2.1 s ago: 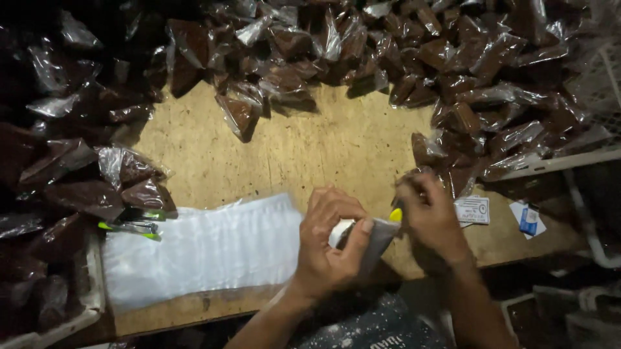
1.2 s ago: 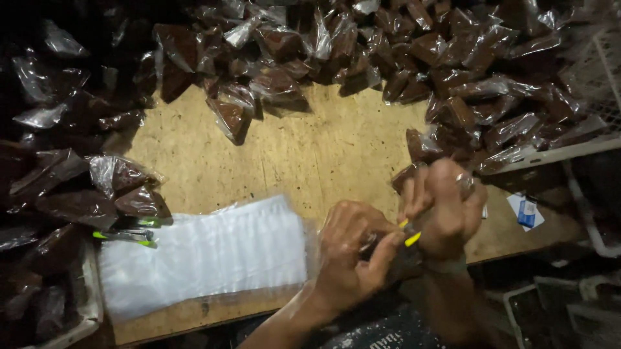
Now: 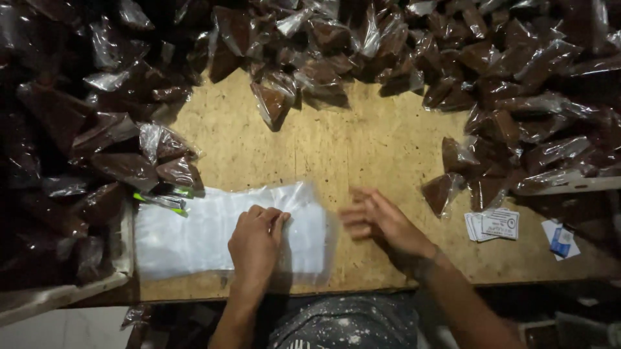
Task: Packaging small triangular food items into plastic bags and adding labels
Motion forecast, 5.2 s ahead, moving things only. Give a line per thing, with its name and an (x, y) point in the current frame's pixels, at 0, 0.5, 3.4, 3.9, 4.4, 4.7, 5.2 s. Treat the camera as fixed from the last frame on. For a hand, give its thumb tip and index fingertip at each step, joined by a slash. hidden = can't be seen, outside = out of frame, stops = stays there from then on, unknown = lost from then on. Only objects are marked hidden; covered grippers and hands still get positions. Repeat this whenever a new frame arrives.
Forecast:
empty clear plastic bag: (296, 208) (306, 192) (250, 159) stops
left hand: (286, 218)/(283, 221) (323, 213)/(324, 212) (267, 183)/(273, 172) (272, 187)/(276, 172) (277, 193)/(280, 175) (275, 193)/(278, 175) (274, 195)/(278, 181)
right hand: (368, 206)/(356, 195) (345, 203)/(348, 202) unknown

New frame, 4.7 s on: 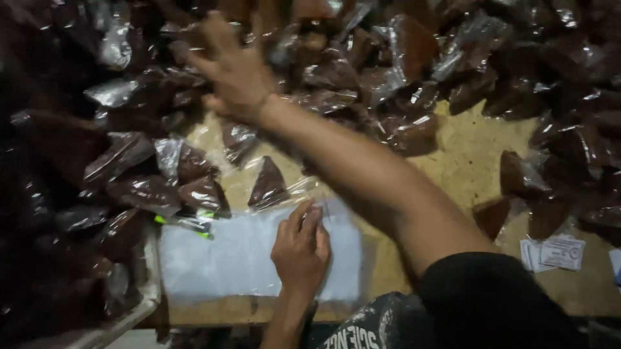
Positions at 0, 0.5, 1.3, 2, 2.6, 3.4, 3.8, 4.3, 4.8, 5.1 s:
long clear plastic bag: hidden hidden hidden (331, 270) (359, 238) (363, 237) (361, 235) stops
wrapped brown triangular piece: hidden hidden hidden (382, 151) (391, 188) (406, 201) (404, 217) (404, 217) (399, 221) (396, 225)
wrapped brown triangular piece: hidden hidden hidden (474, 209) (474, 209) (474, 209) (474, 209) (461, 204) (409, 214) (403, 219)
wrapped brown triangular piece: (268, 185) (268, 185) (348, 168) (351, 163) stops
left hand: (314, 226)/(319, 209) (312, 228)/(318, 214) (319, 238)/(319, 221) (314, 243)/(319, 225) (399, 273)/(404, 251) (383, 278)/(393, 239) (370, 279)/(388, 244) (368, 273)/(387, 244) (378, 276)/(391, 244) (379, 268)/(393, 246)
right hand: (207, 101)/(185, 49) (282, 95)/(281, 58) (352, 177)/(352, 163) (341, 261)/(340, 239) (387, 201)/(395, 179) (400, 222)/(411, 192) (443, 236)/(452, 217) (462, 213)/(464, 186) (395, 223)/(403, 194) (387, 226)/(396, 201)

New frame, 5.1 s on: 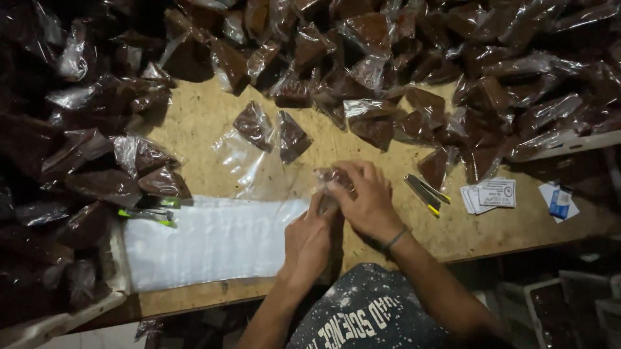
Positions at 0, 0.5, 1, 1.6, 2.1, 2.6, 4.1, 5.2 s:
long clear plastic bag: (309, 196) (307, 192) (323, 197) (346, 187) (360, 179) (358, 183) (349, 178) (351, 179)
wrapped brown triangular piece: (337, 184) (358, 170) (361, 225) (361, 194) (362, 181) (358, 188) (348, 176) (349, 174)
wrapped brown triangular piece: (342, 177) (365, 160) (368, 216) (368, 187) (370, 176) (366, 182) (355, 168) (357, 166)
wrapped brown triangular piece: (292, 138) (292, 138) (292, 138) (292, 138) (292, 138) (292, 138) (295, 169) (393, 246)
wrapped brown triangular piece: (436, 167) (436, 167) (436, 167) (436, 167) (436, 167) (436, 167) (457, 165) (400, 236)
left hand: (328, 226)/(340, 205) (325, 240)/(334, 199) (344, 229)/(345, 194) (385, 222)/(403, 204) (374, 216)/(362, 208) (351, 223)/(340, 186) (274, 167)/(282, 176) (331, 212)/(319, 185)
right hand: (328, 185)/(334, 163) (346, 184)/(347, 162) (373, 233)/(390, 187) (391, 203)/(391, 197) (378, 215)/(384, 176) (360, 206)/(370, 172) (452, 171)/(460, 149) (404, 264)/(405, 232)

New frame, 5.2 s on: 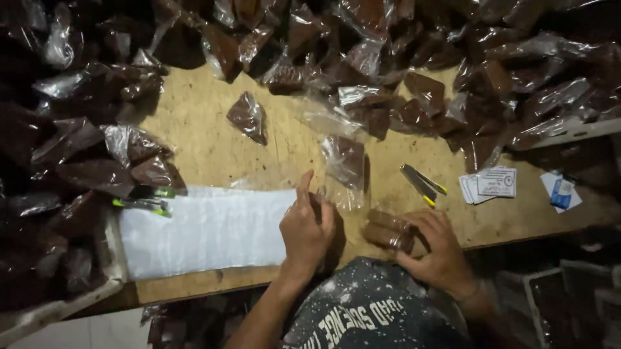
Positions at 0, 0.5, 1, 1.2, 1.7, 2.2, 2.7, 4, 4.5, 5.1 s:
long clear plastic bag: (343, 169) (340, 175) (339, 175) (339, 169) (341, 171) (345, 179) (341, 177) (331, 163) (333, 163) (337, 166)
wrapped brown triangular piece: (386, 236) (359, 210) hidden hidden hidden hidden hidden hidden hidden hidden
wrapped brown triangular piece: (393, 226) (367, 205) hidden hidden hidden hidden hidden hidden hidden hidden
wrapped brown triangular piece: (248, 117) (248, 117) (248, 117) (248, 117) (248, 117) (248, 117) (234, 115) (386, 208) (364, 217) hidden
wrapped brown triangular piece: (410, 117) (410, 117) (410, 117) (410, 117) (410, 117) (410, 117) (406, 123) (393, 197) (372, 209) hidden
left hand: (323, 202)/(310, 174) (339, 221)/(323, 187) (371, 214)/(348, 145) (370, 199)/(366, 163) (358, 173)/(343, 143) (340, 139)/(321, 123) (239, 119)/(235, 110) (350, 207)/(351, 179) (343, 219)/(356, 177) (359, 213)/(377, 194)
right hand: (397, 254)/(398, 222) (353, 217)/(359, 197) (350, 198)/(346, 191) (359, 195)/(364, 183) (350, 207)/(360, 155) (394, 190)/(373, 162) (401, 130)/(416, 104) (389, 225)/(399, 188) (359, 226)/(375, 197) (367, 211)/(379, 201)

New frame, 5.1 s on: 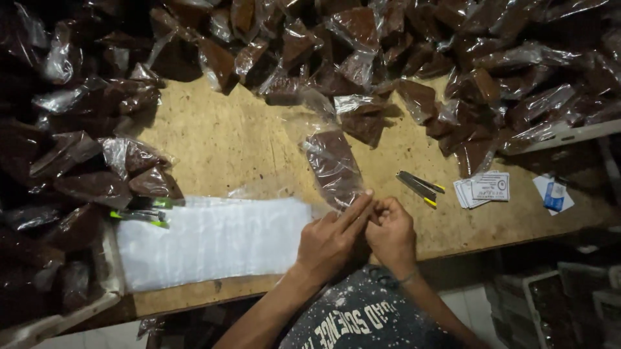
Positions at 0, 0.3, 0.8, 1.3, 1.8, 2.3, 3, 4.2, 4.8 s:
long clear plastic bag: (334, 173) (335, 171) (335, 179) (315, 151) (308, 150) (301, 148) (301, 148) (309, 154) (306, 154)
wrapped brown triangular piece: (362, 119) (362, 119) (362, 119) (362, 119) (358, 107) (328, 103) (280, 183) (373, 227) (326, 198)
wrapped brown triangular piece: hidden hidden hidden hidden hidden hidden (300, 22) (376, 212) (334, 191)
left hand: (357, 219)/(373, 200) (357, 222)/(377, 208) (345, 227)/(331, 210) (326, 210)/(327, 176) (333, 212)/(321, 184) (316, 188)/(280, 154) (255, 182)/(276, 157) (319, 205)/(292, 183) (320, 219)/(299, 186)
right hand: (365, 217)/(376, 206) (363, 208)/(378, 186) (342, 216)/(366, 179) (358, 198)/(346, 160) (360, 103)/(366, 84) (325, 108)/(329, 108) (294, 42)/(303, 30) (376, 246)/(381, 215) (329, 207)/(325, 197)

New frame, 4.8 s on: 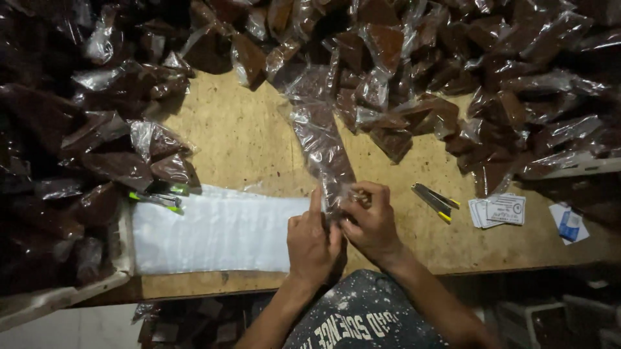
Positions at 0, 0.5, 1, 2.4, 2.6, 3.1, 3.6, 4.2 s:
long clear plastic bag: (324, 158) (321, 157) (323, 156) (321, 158) (322, 160) (324, 160) (328, 174) (329, 184)
white printed label: (506, 208) (506, 208) (506, 208) (527, 215) (518, 220) (364, 232) (342, 201) (333, 188)
left hand: (333, 224)/(316, 189) (345, 204)/(350, 197) (360, 226)/(361, 213) (352, 229)/(345, 219) (350, 230)/(345, 222) (357, 233)/(354, 221) (375, 248)/(368, 246) (382, 253)/(374, 251)
right hand: (343, 212)/(341, 203) (359, 206)/(371, 177) (349, 195)/(351, 181) (540, 224)/(545, 220) (542, 222)/(547, 221) (377, 239)/(382, 240) (343, 208)/(371, 208) (341, 207)/(353, 187)

